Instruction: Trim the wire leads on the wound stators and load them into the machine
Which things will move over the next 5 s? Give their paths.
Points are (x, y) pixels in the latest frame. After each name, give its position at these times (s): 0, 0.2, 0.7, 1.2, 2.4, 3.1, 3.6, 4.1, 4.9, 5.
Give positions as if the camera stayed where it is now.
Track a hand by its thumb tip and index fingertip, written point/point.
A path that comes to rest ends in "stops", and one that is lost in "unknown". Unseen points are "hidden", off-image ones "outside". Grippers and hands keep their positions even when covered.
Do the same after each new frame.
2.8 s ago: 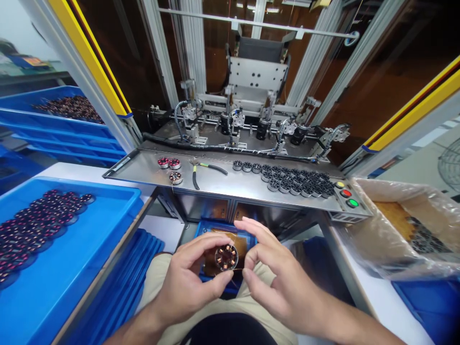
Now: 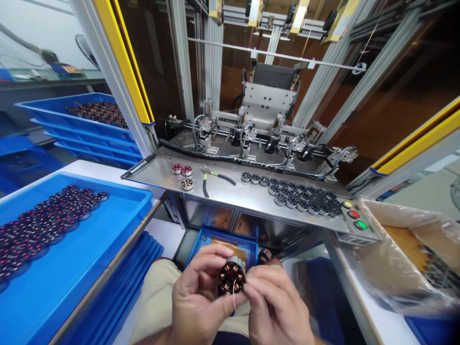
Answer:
copper-wound stator: (232, 276) (236, 276) (243, 270) (237, 281) (248, 295) (245, 280) (243, 272) (251, 302) (245, 305) (252, 293)
left hand: (247, 295)/(224, 267) (250, 298)/(227, 270) (232, 282)/(241, 261) (222, 315)/(229, 313) (237, 296)/(258, 287) (217, 286)/(231, 246) (226, 318)/(237, 264) (240, 289)/(260, 301) (237, 268)/(262, 312) (242, 286)/(265, 283)
right hand: (257, 286)/(249, 284) (254, 279)/(248, 284) (263, 273)/(256, 280) (261, 279)/(253, 288) (268, 299)/(260, 301) (185, 289)/(155, 297) unknown

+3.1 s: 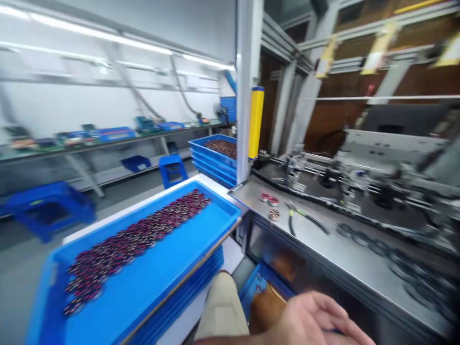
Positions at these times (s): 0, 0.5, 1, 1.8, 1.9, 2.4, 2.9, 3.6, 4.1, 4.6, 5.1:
left hand: outside/(348, 316) outside outside outside outside outside outside/(382, 337) outside outside outside outside

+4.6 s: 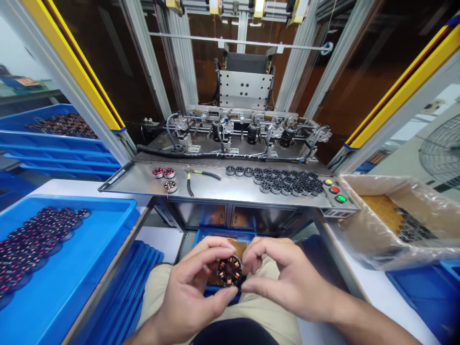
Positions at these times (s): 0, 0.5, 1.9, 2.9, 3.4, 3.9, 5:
copper-wound stator: (229, 271) (226, 271) (220, 274) (245, 279) (248, 269) (244, 259) (246, 286)
left hand: (233, 287)/(233, 257) (234, 294)/(227, 247) (228, 292)/(215, 244) (258, 301)/(232, 234) (253, 299)/(214, 236) (241, 286)/(243, 257) (229, 273)/(253, 275)
right hand: (242, 285)/(248, 275) (248, 284)/(247, 294) (246, 334)/(255, 325) (264, 300)/(262, 300) (271, 273)/(264, 281) (265, 259)/(262, 269) (268, 291)/(260, 295)

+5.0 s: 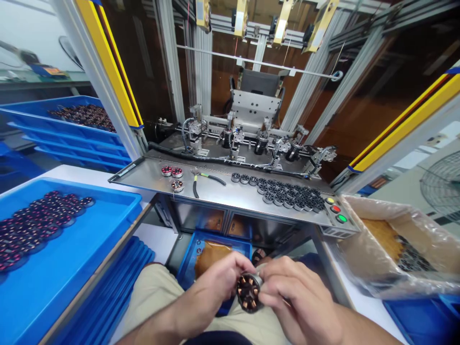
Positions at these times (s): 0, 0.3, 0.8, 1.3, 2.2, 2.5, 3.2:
copper-wound stator: (249, 290) (249, 275) (249, 271) (253, 271) (257, 273) (256, 296) (259, 287)
left hand: (234, 276)/(255, 282) (239, 299)/(234, 270) (237, 296)/(237, 265) (243, 272)/(262, 276) (242, 289)/(258, 266) (237, 249)/(264, 270) (257, 309)/(254, 282)
right hand: (272, 296)/(263, 300) (270, 269)/(267, 281) (269, 272)/(265, 283) (275, 280)/(269, 282) (277, 284)/(271, 287) (275, 297)/(267, 301) (273, 276)/(268, 283)

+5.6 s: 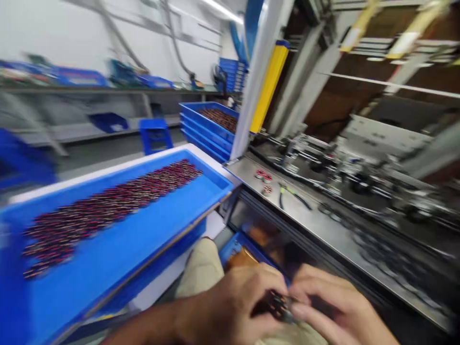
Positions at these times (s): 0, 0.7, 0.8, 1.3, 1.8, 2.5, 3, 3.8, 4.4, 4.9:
copper-wound stator: (279, 305) (320, 325) (319, 323) (285, 248) (280, 259) (335, 286) (326, 285) (331, 295) (330, 296) (334, 308)
green and black wire cutters: (287, 194) (287, 194) (287, 194) (285, 190) (315, 209) outside outside outside outside outside
left hand: (287, 331)/(293, 301) (301, 332)/(336, 324) (302, 329)/(335, 318) (283, 257)/(284, 240) (270, 265)/(271, 227) (325, 299)/(348, 288) (316, 302)/(339, 289) (320, 308)/(347, 300) (320, 312)/(345, 302) (315, 320)/(330, 289)

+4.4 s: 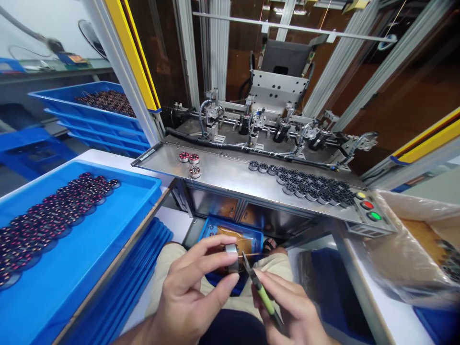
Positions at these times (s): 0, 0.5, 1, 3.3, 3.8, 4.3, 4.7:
copper-wound stator: (232, 259) (234, 269) (233, 274) (13, 303) outside outside hidden
green and black wire cutters: (264, 296) (265, 298) (264, 296) hidden hidden (226, 175) (224, 169)
left hand: (230, 276)/(238, 261) (227, 287)/(214, 263) (225, 292)/(215, 267) (33, 299)/(29, 297) outside outside (164, 158)/(164, 153)
right hand: (265, 307)/(251, 269) (266, 324)/(249, 271) (267, 313)/(250, 270) unknown

